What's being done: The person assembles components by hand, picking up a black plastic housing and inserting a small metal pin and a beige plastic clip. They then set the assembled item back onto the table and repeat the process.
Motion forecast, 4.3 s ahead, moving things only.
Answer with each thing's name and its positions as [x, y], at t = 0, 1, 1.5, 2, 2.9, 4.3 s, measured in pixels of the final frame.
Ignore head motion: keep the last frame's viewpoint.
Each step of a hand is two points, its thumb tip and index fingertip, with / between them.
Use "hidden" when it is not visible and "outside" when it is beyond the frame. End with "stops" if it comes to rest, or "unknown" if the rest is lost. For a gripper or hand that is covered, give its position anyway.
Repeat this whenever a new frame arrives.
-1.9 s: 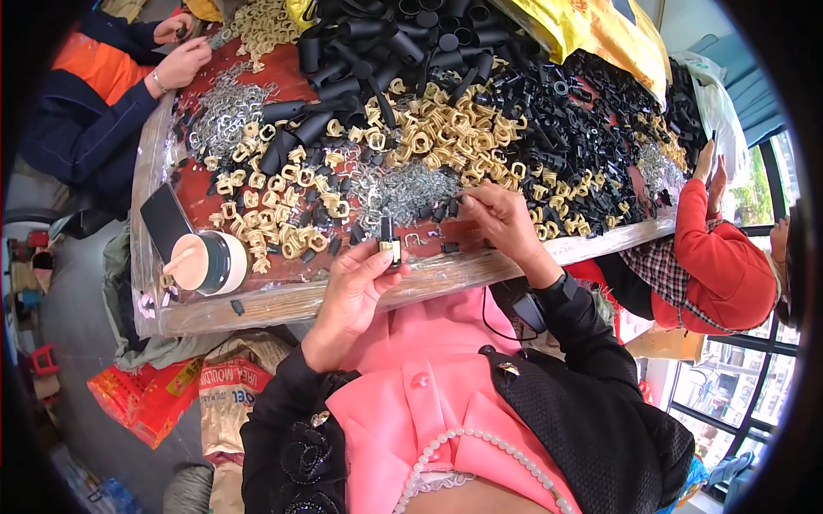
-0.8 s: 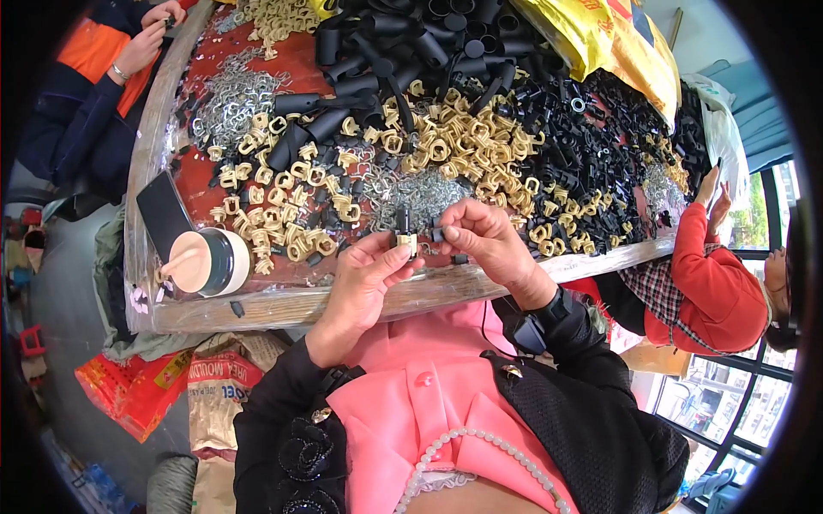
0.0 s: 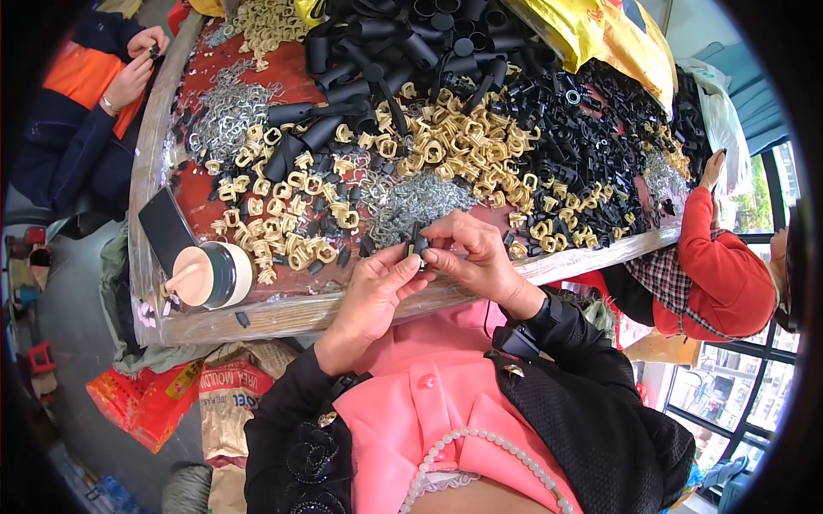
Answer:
black plastic latch body: [415, 249] [407, 247] [415, 240] [418, 274] hidden hidden
black cylindrical housing: hidden [495, 66] [466, 225] [453, 272] [424, 288] [592, 344]
left hand: [412, 258]/[424, 245] [399, 258]/[404, 243] [396, 248]/[402, 229] [425, 271]/[428, 258] [400, 275]/[399, 241] [447, 270]/[450, 247]
right hand: [428, 256]/[428, 236] [486, 77]/[506, 63] [459, 241]/[450, 196] [454, 290]/[435, 249] [430, 328]/[408, 255] [591, 351]/[590, 339]

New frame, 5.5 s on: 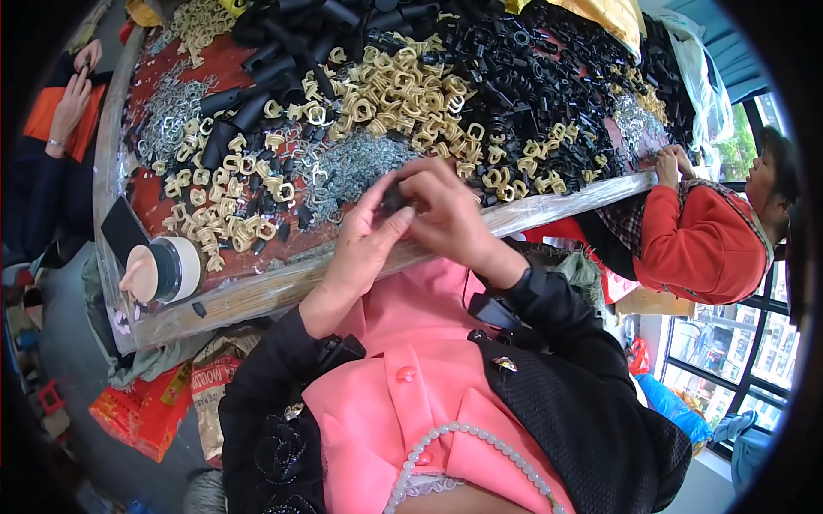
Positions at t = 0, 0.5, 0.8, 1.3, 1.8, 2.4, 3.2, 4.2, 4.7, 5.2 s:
black plastic latch body: [396, 198] [319, 187] [328, 200] [362, 216] [362, 223] [370, 209] [396, 226] [376, 214] stops
beige plastic clip: hidden hidden hidden hidden hidden hidden hidden [420, 153] [417, 192] [417, 192]
left hand: [410, 206]/[405, 176] [330, 193]/[320, 171] [317, 194]/[332, 183] [386, 228]/[384, 207] [388, 226]/[383, 224] [378, 219]/[389, 208] [387, 231]/[405, 221] [359, 221]/[378, 211] stops
right hand: [412, 205]/[412, 189] [446, 165]/[447, 155] [446, 164]/[447, 159] [410, 208]/[407, 192] [398, 217]/[393, 207] [401, 216]/[404, 210] [403, 237]/[401, 231] [450, 159]/[442, 141] [441, 147]/[439, 132] [455, 151]/[452, 144]

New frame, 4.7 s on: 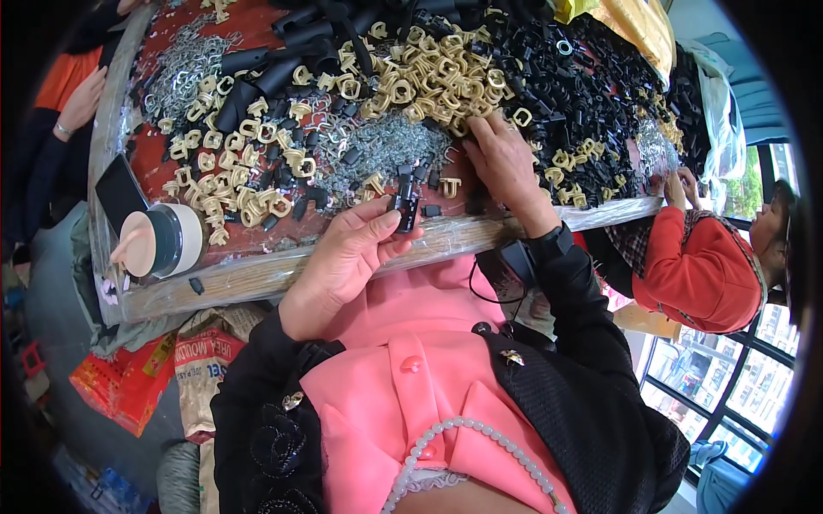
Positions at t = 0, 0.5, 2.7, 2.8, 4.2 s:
black plastic latch body: [405, 206] [405, 204] [393, 196] [392, 194] [414, 216]
left hand: [389, 214]/[407, 206] [387, 212]/[406, 206] [381, 219]/[392, 192] [381, 219]/[391, 192] [390, 229]/[406, 209]
right hand: [472, 142]/[473, 126] [486, 148]/[485, 141] [423, 198]/[432, 196] [423, 199]/[431, 197] [434, 265]/[421, 233]

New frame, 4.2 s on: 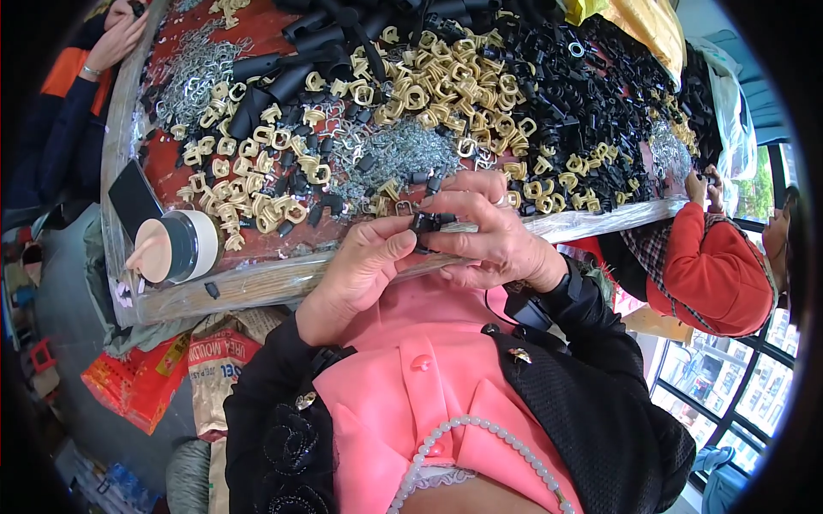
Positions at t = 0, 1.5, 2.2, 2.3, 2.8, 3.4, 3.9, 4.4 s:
black plastic latch body: [428, 224] [428, 219] [411, 210] [412, 211] [424, 217] [424, 221] [405, 219] [412, 211]
small U-shaped metal pin: hidden hidden [427, 209] [428, 208] [430, 232] [417, 228] [408, 226] [415, 218]
left hand: [404, 237]/[420, 216] [403, 225]/[421, 210] [396, 228]/[406, 206] [396, 229]/[407, 206] [402, 227]/[422, 213] [407, 231]/[423, 215] [393, 230]/[407, 221] [404, 223]/[416, 206]
right hand: [448, 272]/[435, 241] [441, 269]/[429, 231] [439, 219]/[439, 219] [440, 217]/[441, 221] [446, 226]/[451, 218] [439, 246]/[446, 230] [490, 173]/[489, 157] [459, 205]/[456, 186]

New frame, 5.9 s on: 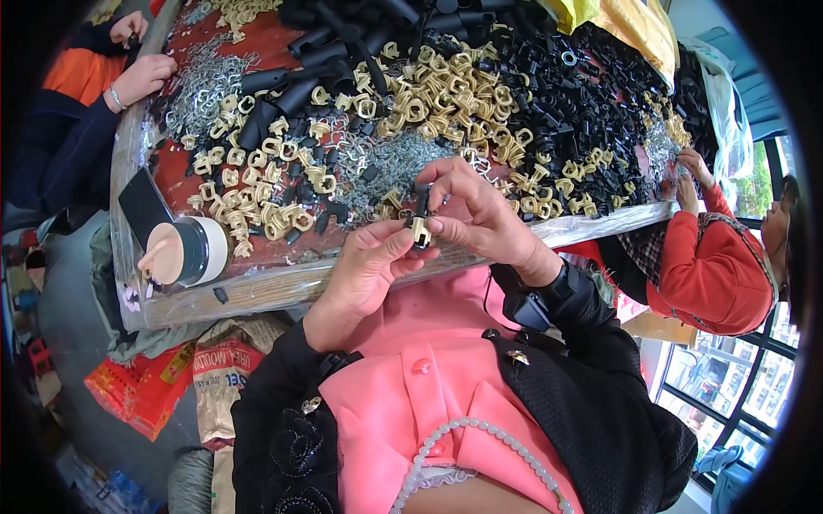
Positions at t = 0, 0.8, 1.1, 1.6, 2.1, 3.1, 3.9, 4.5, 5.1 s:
black plastic latch body: [420, 218] [325, 224] [327, 217] [348, 200] [390, 210] [381, 215] [397, 225] stops
beige plastic clip: [419, 231] [333, 231] [338, 225] [355, 209] [364, 215] [381, 228] [384, 227] hidden hidden
small black plastic cap: hidden hidden hidden [385, 184] [389, 209] hidden hidden hidden hidden
black cylindrical housing: hidden hidden hidden hidden hidden [401, 15] [454, 212] [419, 227] [420, 227]
left hand: [400, 229]/[419, 225] [315, 237]/[328, 224] [317, 231]/[330, 217] [338, 214]/[347, 201] [369, 217]/[385, 203] [368, 221]/[381, 212] [376, 227]/[388, 212] [390, 228]/[393, 211] [398, 224]/[402, 209]
right hand: [432, 226]/[435, 217] [365, 129]/[366, 118] [368, 135]/[368, 119] [390, 184]/[389, 181] [391, 227]/[385, 192] [403, 24]/outside [459, 187]/[433, 188] [411, 220]/[407, 209] [418, 207]/[412, 202]

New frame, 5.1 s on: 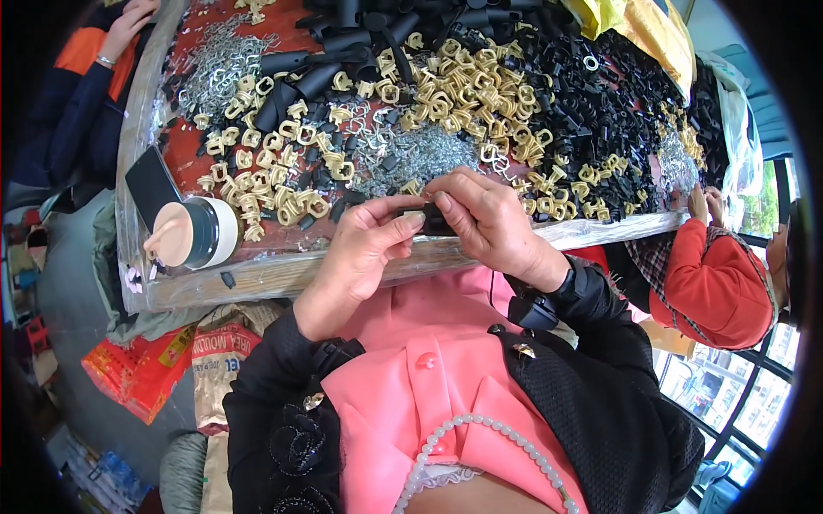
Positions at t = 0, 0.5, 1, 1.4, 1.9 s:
black plastic latch body: [415, 220] [410, 200] [438, 196] [439, 191] hidden
black cylindrical housing: [440, 220] [430, 212] [458, 212] [459, 209] [465, 227]
left hand: [418, 215]/[422, 201] [414, 199]/[412, 180] [450, 225]/[437, 175] [452, 223]/[440, 175] [448, 235]/[436, 177]
right hand: [440, 200]/[434, 194] [455, 226]/[417, 190] [501, 220]/[430, 175] [494, 210]/[437, 169] [499, 211]/[445, 199]

